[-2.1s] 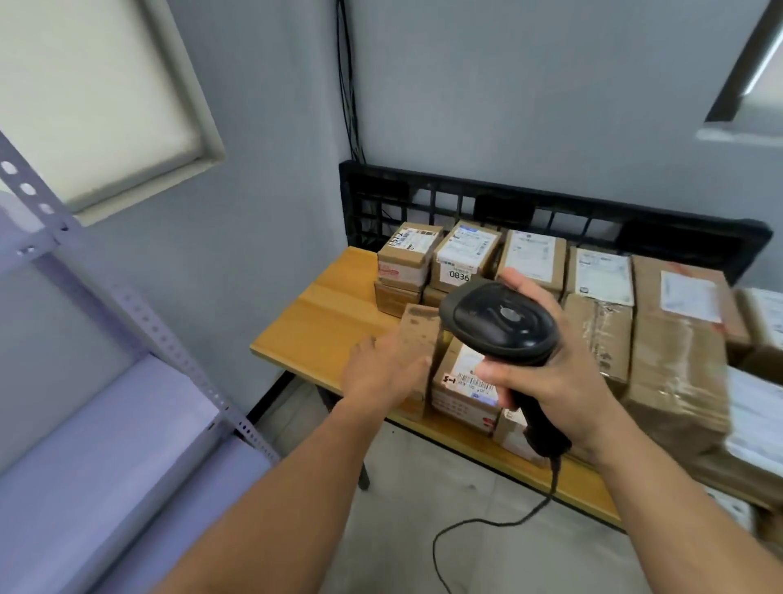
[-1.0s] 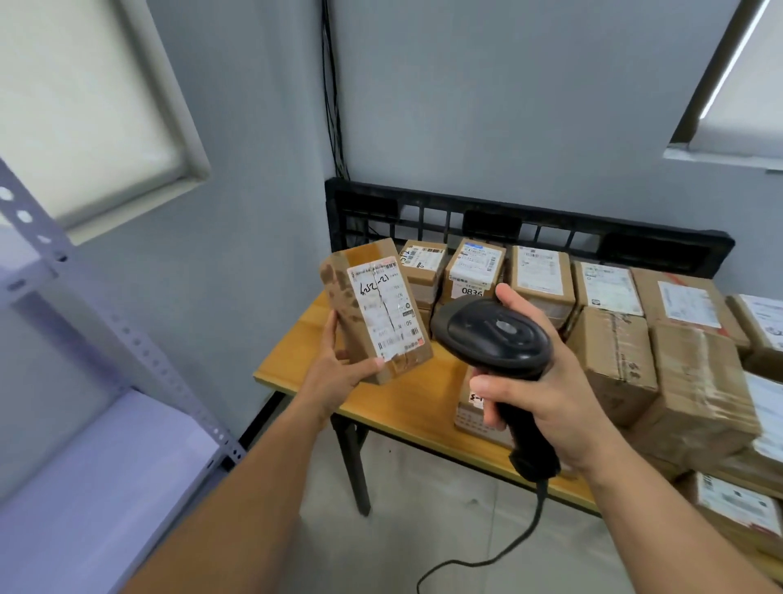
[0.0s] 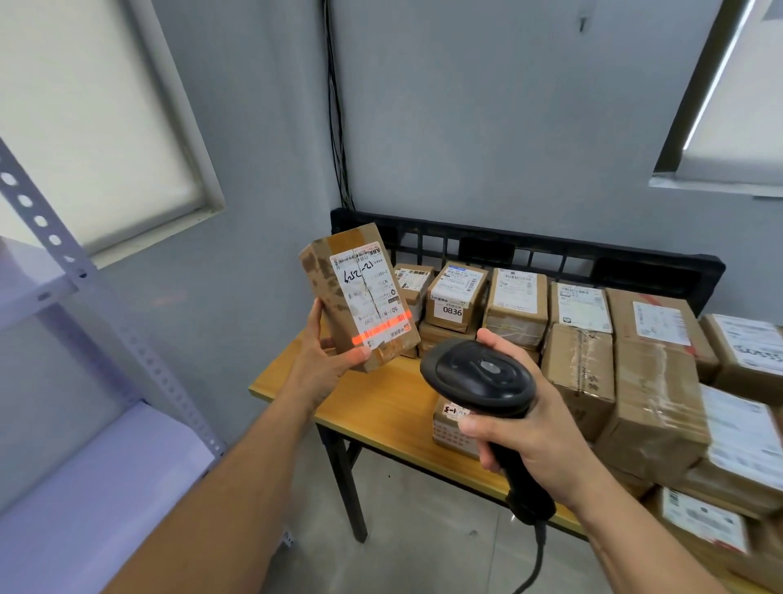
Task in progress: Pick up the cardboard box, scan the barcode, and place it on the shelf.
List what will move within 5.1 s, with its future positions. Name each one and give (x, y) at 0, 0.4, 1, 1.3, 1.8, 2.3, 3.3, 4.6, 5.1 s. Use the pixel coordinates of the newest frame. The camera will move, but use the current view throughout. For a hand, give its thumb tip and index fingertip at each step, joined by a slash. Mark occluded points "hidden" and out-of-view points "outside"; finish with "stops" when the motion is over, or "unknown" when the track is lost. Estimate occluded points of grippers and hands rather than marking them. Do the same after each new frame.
black barcode scanner: (488, 392) (489, 413) (419, 420) (308, 447) outside outside outside (235, 447) (513, 401)
cardboard box with orange tape: (361, 296) (341, 317) (273, 322) (172, 336) outside outside outside outside outside
left hand: (371, 352)/(322, 298) (359, 374)/(298, 319) (291, 385)/(224, 328) (191, 402)/(116, 344) outside outside outside (149, 429)/(96, 402) (413, 396)/(380, 362)
right hand: (457, 431)/(471, 332) (459, 459)/(467, 354) (391, 479)/(395, 347) (276, 521)/(286, 372) outside outside outside (202, 536)/(201, 367) (482, 465)/(487, 331)

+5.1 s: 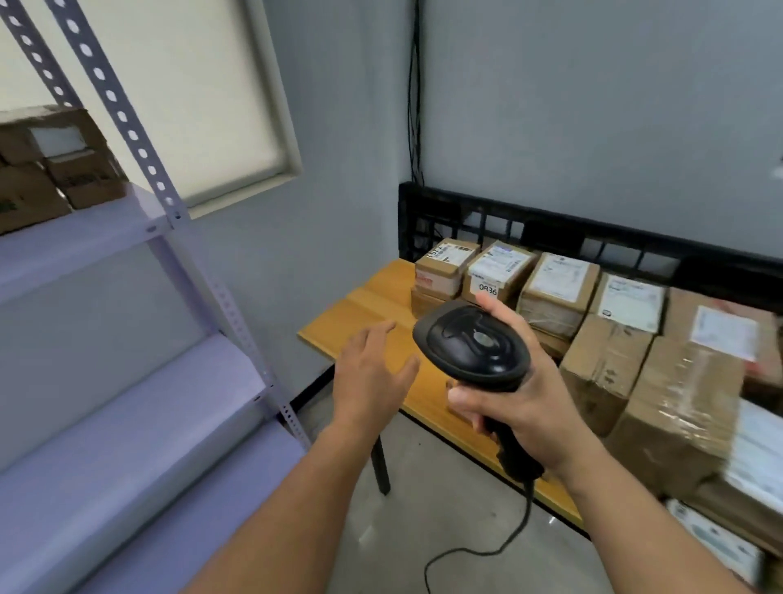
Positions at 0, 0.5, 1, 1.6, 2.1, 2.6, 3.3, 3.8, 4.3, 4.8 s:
black barcode scanner: (482, 360) (671, 358) (730, 375) (685, 370) (643, 383) (647, 399) (357, 331) outside outside outside
cardboard box marked 5082: (604, 367) (596, 362) (588, 357) (531, 326) (498, 320) (494, 321) (266, 279) outside outside outside
left hand: (415, 352)/(392, 318) (600, 351)/(595, 330) (624, 360)/(580, 329) (527, 349)/(499, 278) (495, 354)/(459, 282) (492, 355)/(449, 281) (260, 309)/(212, 257) outside outside outside
right hand: (440, 408)/(473, 294) (613, 382)/(679, 297) (679, 392)/(747, 316) (634, 392)/(695, 304) (594, 421)/(636, 309) (586, 439)/(645, 316) (318, 385)/(356, 251) outside outside outside

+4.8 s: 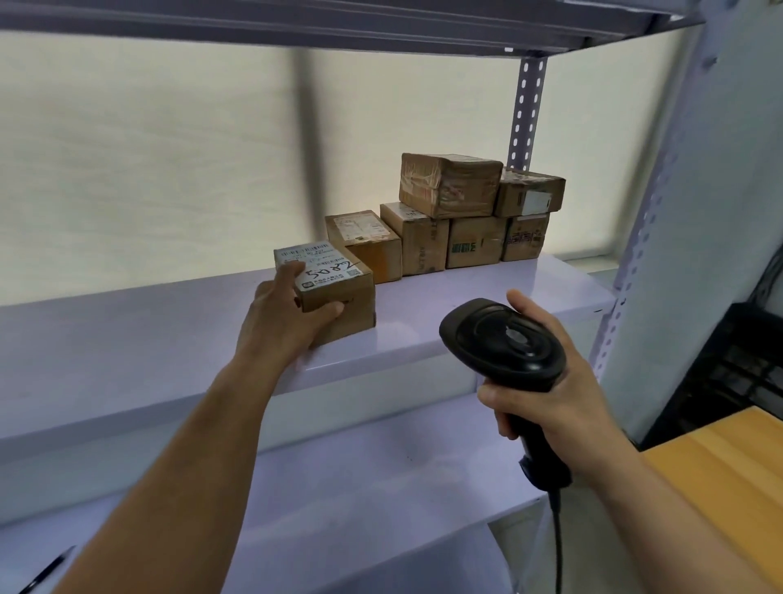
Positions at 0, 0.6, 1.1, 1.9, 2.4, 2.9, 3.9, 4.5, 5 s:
black barcode scanner: (511, 359) (484, 337) (528, 359) outside hidden outside outside outside outside
cardboard box marked 5082: (325, 289) (310, 254) stops
left hand: (338, 299)/(303, 259) (307, 264)/(289, 237) (345, 251)/(306, 211) outside outside outside outside outside outside
right hand: (481, 400)/(505, 295) (456, 375)/(480, 282) (496, 397)/(523, 301) outside outside outside outside outside outside

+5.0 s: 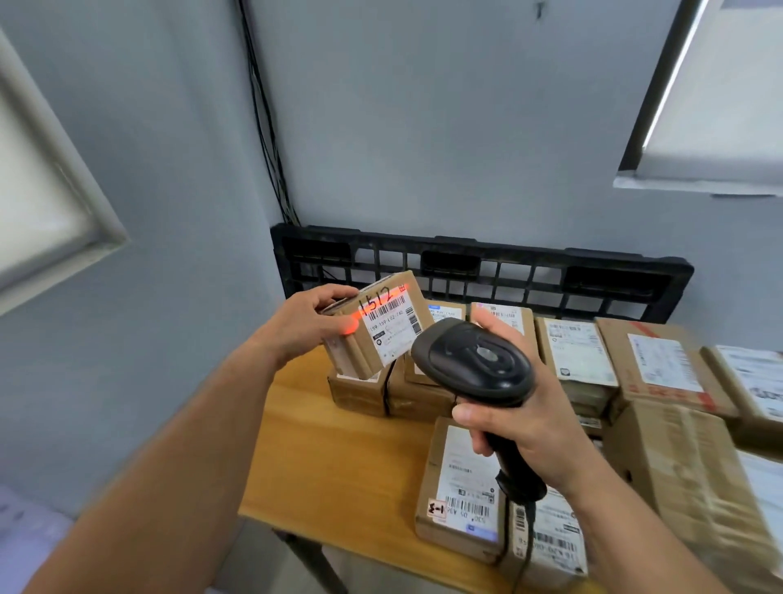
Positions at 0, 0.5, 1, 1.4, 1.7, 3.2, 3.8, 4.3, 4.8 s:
black barcode scanner: (483, 376) (548, 453) (447, 517) outside outside hidden hidden outside (399, 516)
cardboard box marked 1512: (379, 325) (387, 371) (249, 407) outside hidden hidden hidden hidden hidden
left hand: (357, 322)/(362, 292) (362, 377)/(362, 336) (209, 453)/(186, 395) outside unknown
right hand: (453, 419)/(470, 311) (513, 519)/(523, 369) outside/(416, 408) outside unknown

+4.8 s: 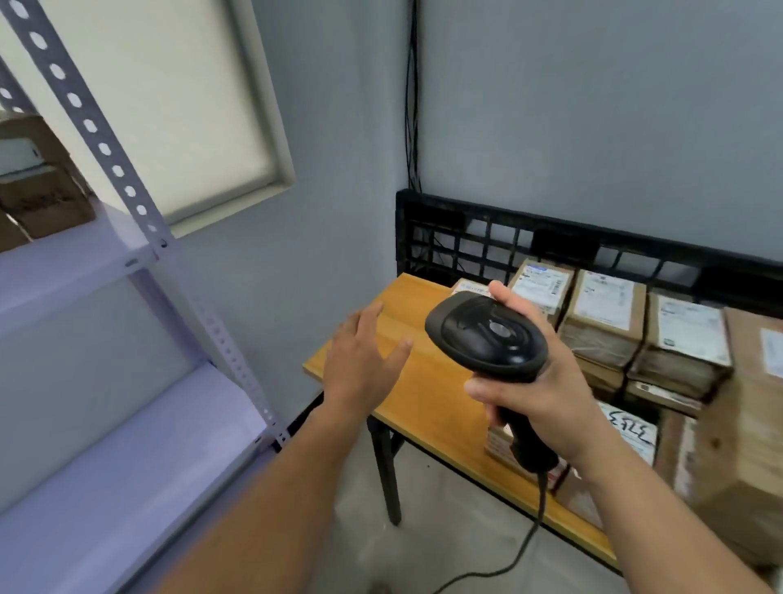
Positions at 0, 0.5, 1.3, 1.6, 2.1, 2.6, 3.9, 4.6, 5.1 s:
black barcode scanner: (495, 349) (534, 300) (536, 295) (537, 297) (521, 307) (529, 332) (99, 377) outside outside
cardboard box with handwritten Chinese characters: (470, 289) (470, 289) (468, 308) (463, 308) (451, 311) (448, 313) (34, 287) outside outside
left hand: (406, 333)/(377, 300) (453, 300)/(438, 282) (457, 285)/(449, 296) (451, 289)/(446, 292) (439, 331)/(424, 283) (438, 345)/(411, 282) outside outside outside
right hand: (461, 396)/(486, 287) (505, 328)/(533, 259) (510, 310)/(540, 264) (513, 314)/(541, 265) (493, 329)/(521, 272) (494, 360)/(526, 281) (60, 452)/(96, 290) outside outside

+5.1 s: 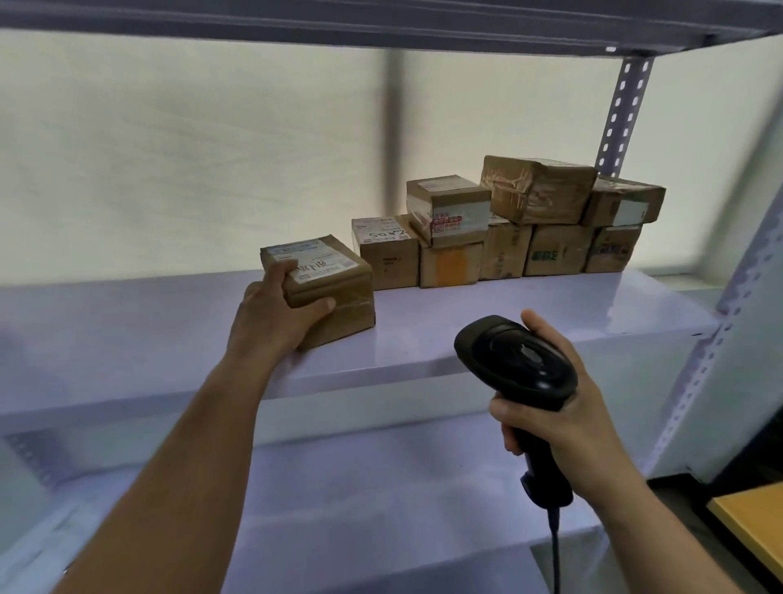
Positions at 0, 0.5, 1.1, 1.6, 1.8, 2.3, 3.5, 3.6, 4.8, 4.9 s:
black barcode scanner: (522, 375) (497, 348) (541, 368) outside outside hidden hidden hidden hidden hidden
cardboard box with handwritten Chinese characters: (319, 289) (320, 258) (320, 259) (320, 259) (320, 259) hidden hidden hidden hidden hidden
left hand: (331, 294)/(294, 258) (314, 267)/(300, 236) (324, 251)/(270, 208) (647, 434)/(610, 386) outside outside outside outside outside outside
right hand: (492, 415)/(516, 316) (470, 384)/(489, 293) (515, 406)/(537, 309) outside outside unknown

